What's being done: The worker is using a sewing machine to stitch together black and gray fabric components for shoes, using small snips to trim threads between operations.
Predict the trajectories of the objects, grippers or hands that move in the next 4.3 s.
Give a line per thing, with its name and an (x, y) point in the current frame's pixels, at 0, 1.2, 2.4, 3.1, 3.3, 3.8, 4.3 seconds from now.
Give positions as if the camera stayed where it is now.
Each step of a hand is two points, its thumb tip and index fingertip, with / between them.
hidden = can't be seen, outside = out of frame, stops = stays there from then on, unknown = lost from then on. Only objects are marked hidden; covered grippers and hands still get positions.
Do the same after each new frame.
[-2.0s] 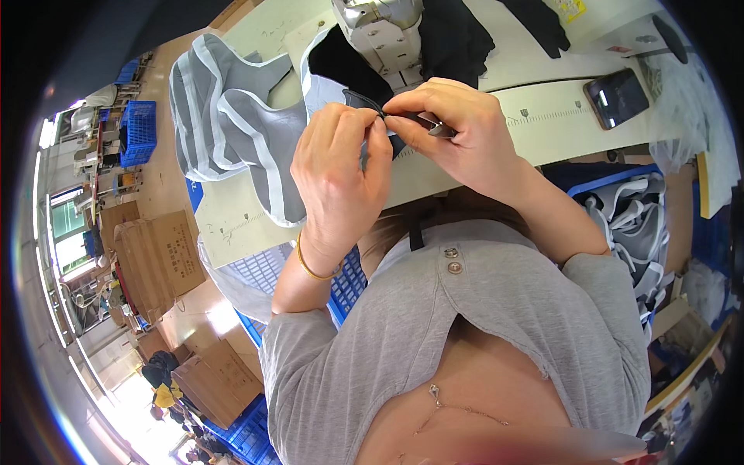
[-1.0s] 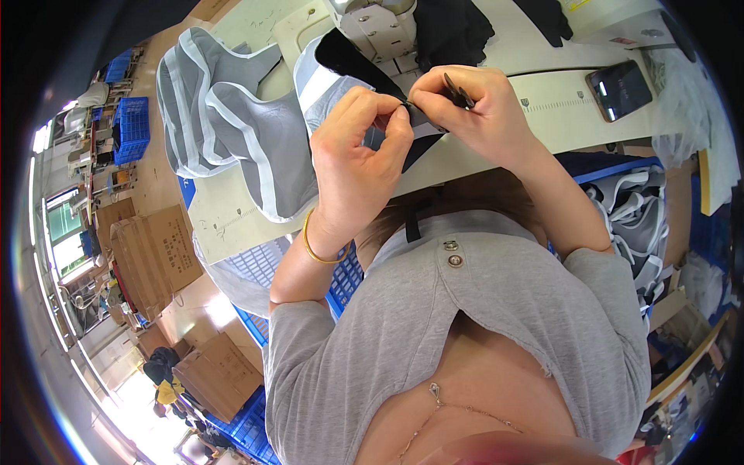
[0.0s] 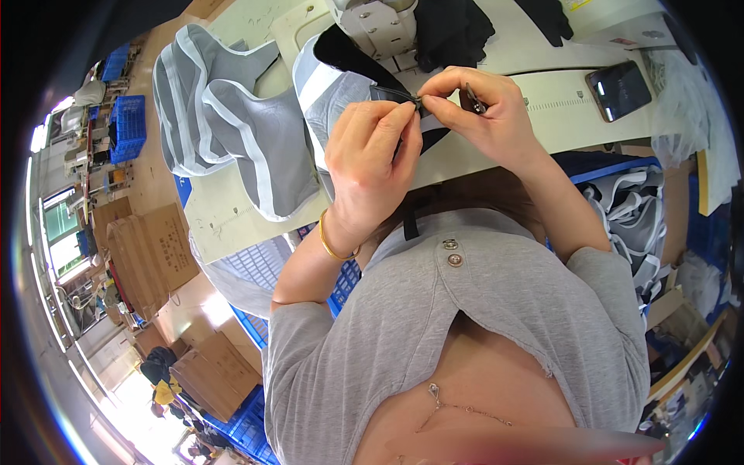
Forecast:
metal thread snips: (471, 100) (381, 129) (369, 102) (370, 100) (392, 81) (453, 35) (470, 50)
gray and black shoe upper: (346, 81) (339, 175) (367, 148) (386, 153) (395, 145) (399, 90) (412, 138)
left hand: (412, 118)/(409, 110) (279, 176)/(280, 170) (322, 113)/(332, 99) (343, 119)/(351, 104) (343, 120)/(349, 105) (361, 108)/(274, 97) (337, 88)/(330, 72)
right hand: (429, 105)/(428, 98) (372, 144)/(369, 118) (376, 119)/(376, 88) (375, 122)/(372, 88) (398, 78)/(384, 67) (390, 43)/(423, 60) (425, 53)/(454, 22)

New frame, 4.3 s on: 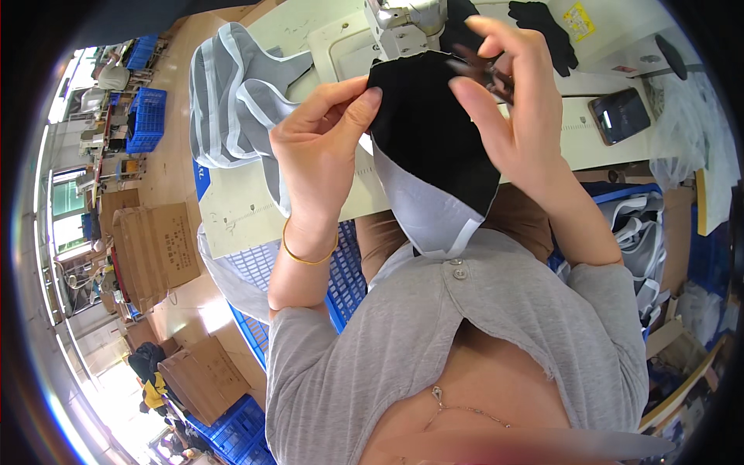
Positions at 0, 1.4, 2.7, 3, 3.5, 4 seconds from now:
metal thread snips: (486, 72) (451, 72) (522, 81) (517, 90) (421, 123) (402, 161)
gray and black shoe upper: (430, 151) (436, 163) (447, 150) (261, 187) (266, 283) (266, 283)
left hand: (372, 95)/(367, 81) (391, 142)/(396, 125) (390, 140)/(397, 119) (216, 222)/(215, 195) (333, 284)/(326, 280) (357, 304)/(352, 310)
right hand: (449, 72)/(474, 48) (426, 81)/(440, 57) (476, 85)/(476, 87) (477, 90)/(461, 97) (396, 141)/(392, 152) (382, 178)/(378, 182)

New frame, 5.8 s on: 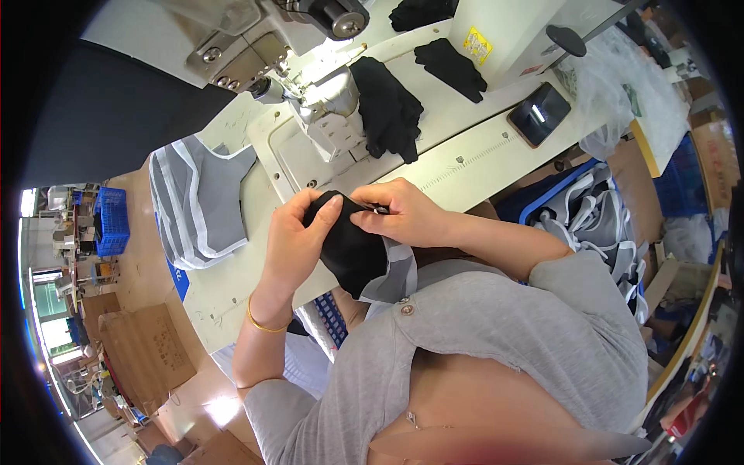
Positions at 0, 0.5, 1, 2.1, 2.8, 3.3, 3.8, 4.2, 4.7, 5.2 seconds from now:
metal thread snips: (374, 208) (428, 61) hidden hidden (391, 37) (400, 47) (401, 25) (480, 123) (460, 79) (455, 69)
gray and black shoe upper: (363, 250) (366, 237) (374, 243) (386, 240) (384, 243) (382, 240) (383, 241) (384, 240) (366, 244) (363, 247)
stack of black fabric pieces: (421, 12) (421, 12) (444, 5) (445, 79) (454, 96) (454, 96) (454, 96) (449, 81) (450, 91) (450, 89)
small bundle of black fabric pieces: hidden hidden hidden (411, 25) (420, 21) (419, 19) outside (423, 14) stops
left hand: (336, 205)/(335, 208) (330, 179)/(331, 194) (336, 195)/(336, 206) (352, 195)/(351, 207) (350, 199)/(349, 213) (350, 198)/(348, 208) (350, 199)/(349, 211) (349, 199)/(349, 209) (321, 190)/(323, 196) (318, 191)/(320, 195)
right hand: (359, 225)/(354, 216) (444, 61)/(440, 51) (401, 13)/(399, 10) (475, 123)/(456, 97) (406, 37)/(401, 33) (404, 52)/(404, 37) (421, 28)/(424, 23) (484, 117)/(477, 100) (462, 84)/(455, 69) (463, 68)/(469, 63)

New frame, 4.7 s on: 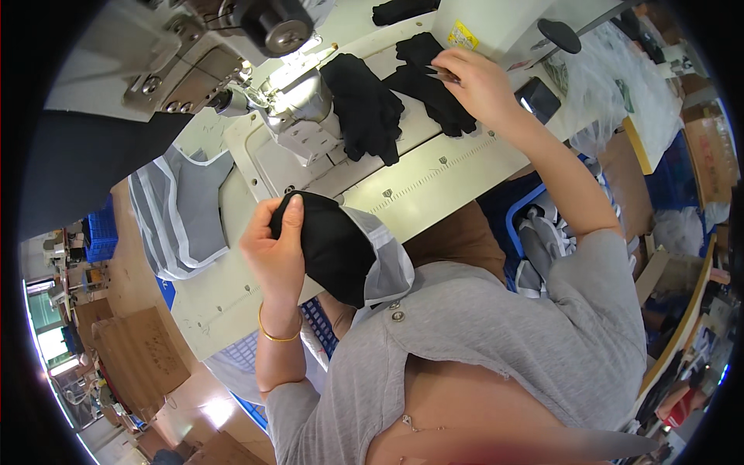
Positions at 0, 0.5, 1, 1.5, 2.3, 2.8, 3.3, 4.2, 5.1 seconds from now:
metal thread snips: (444, 74) (439, 65) (355, 230) (348, 188) (366, 196) (360, 196) (366, 191) (358, 120) (343, 125)
gray and black shoe upper: (346, 250) (346, 253) (328, 267) (334, 255) (331, 256) (330, 261) (322, 252) (285, 207) (278, 206)
black fabric lining piece: (435, 81) (436, 83) (339, 281) (320, 243) (321, 244) (317, 248) (310, 236) (265, 159) (259, 150)
left hand: (297, 199)/(299, 205) (294, 200)/(296, 204) (286, 210)/(290, 210) (258, 211)/(288, 204) (268, 215)/(276, 211) (267, 218)/(277, 215) (273, 196)/(276, 192) (256, 111)/(254, 99) (252, 112)/(248, 96)
right hand: (446, 80)/(438, 64) (447, 64)/(453, 59) (326, 257)/(326, 252) (321, 210)/(331, 213) (338, 220)/(344, 206) (325, 223)/(321, 212) (329, 208)/(334, 205) (310, 137)/(312, 146) (299, 142)/(303, 148)

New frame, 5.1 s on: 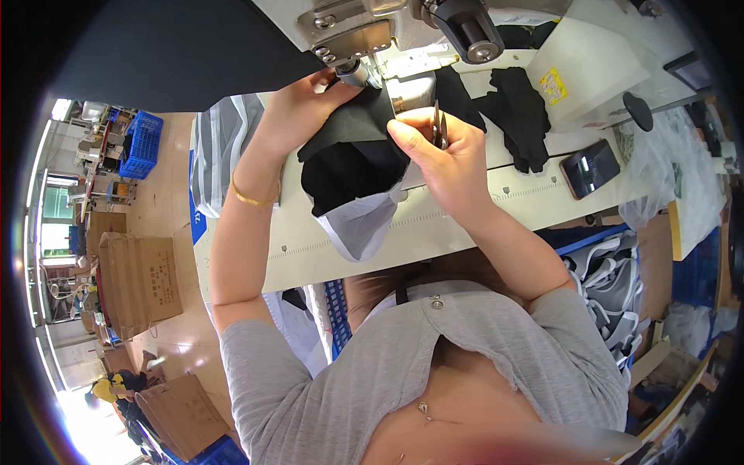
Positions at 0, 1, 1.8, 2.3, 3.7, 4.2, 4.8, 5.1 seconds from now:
metal thread snips: (439, 129) (442, 148) (438, 126) (432, 113) (446, 210) (408, 195) (449, 127) (465, 100)
gray and black shoe upper: (353, 180) (370, 180) (374, 172) (377, 166) (333, 214) (363, 225) (377, 215) (377, 207)
black fabric lining piece: (351, 123) (362, 111) (375, 126) (372, 114) (339, 206) (363, 211) (388, 208) (392, 199)
black fabric panel: (457, 95) (457, 95) (457, 95) (457, 95) (457, 95) (457, 95) (457, 95) (446, 132)
left hand: (354, 86)/(353, 71) (366, 160)/(381, 131) (360, 133)/(377, 103) (357, 119)/(372, 90) (319, 196)/(315, 147) (323, 212)/(344, 196) (358, 184)/(359, 183) (360, 180)/(361, 183)
right hand: (396, 129)/(396, 136) (401, 156)/(388, 141) (398, 131)/(395, 132) (389, 117)/(399, 115) (423, 217)/(408, 190) (393, 184)/(394, 171) (416, 154)/(428, 148) (445, 109)/(458, 98)

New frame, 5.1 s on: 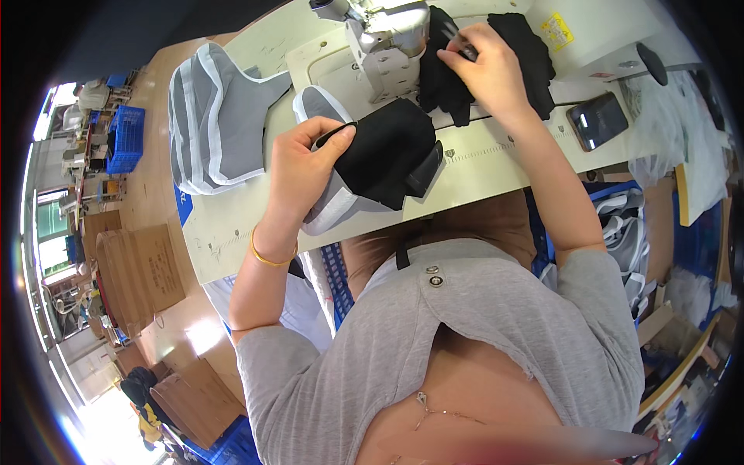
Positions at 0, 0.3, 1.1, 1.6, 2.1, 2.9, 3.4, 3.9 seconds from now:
metal thread snips: (462, 43) (456, 43) (413, 101) (433, 102) (446, 91) (438, 102) (440, 70) (441, 68)
gray and black shoe upper: (370, 160) (368, 154) (352, 177) (358, 172) (367, 171) (333, 156) (316, 89) (327, 74)
black fabric panel: (444, 72) (442, 74) (364, 174) (369, 164) (382, 160) (345, 152) (335, 75) (351, 58)
left hand: (349, 133)/(351, 136) (346, 125)/(348, 122) (338, 128)/(357, 129) (355, 135)/(358, 130) (353, 143)/(353, 137) (330, 122)/(329, 116) (336, 23)/(328, 11) outside
right hand: (439, 53)/(453, 42) (442, 57)/(452, 47) (376, 127)/(379, 121) (390, 120)/(393, 97) (407, 115)/(417, 110) (394, 116)/(402, 114) (392, 75)/(392, 83) (393, 66)/(390, 71)

